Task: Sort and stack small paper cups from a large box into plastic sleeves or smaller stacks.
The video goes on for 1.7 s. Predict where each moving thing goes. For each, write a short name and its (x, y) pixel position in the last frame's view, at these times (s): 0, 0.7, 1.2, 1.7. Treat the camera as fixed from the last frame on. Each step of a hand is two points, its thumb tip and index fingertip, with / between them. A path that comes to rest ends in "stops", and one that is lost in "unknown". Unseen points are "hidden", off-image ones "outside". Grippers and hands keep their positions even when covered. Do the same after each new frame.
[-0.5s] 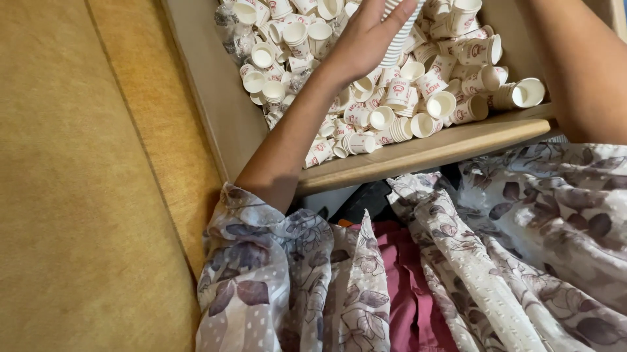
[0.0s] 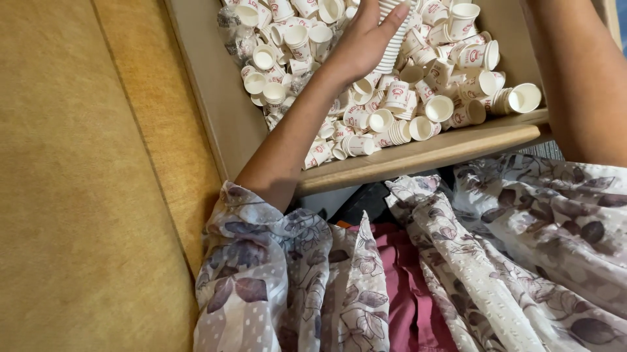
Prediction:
tall stack of white paper cups: (395, 31) (439, 1) outside outside
left hand: (403, 8)/outside (423, 1)/outside outside outside

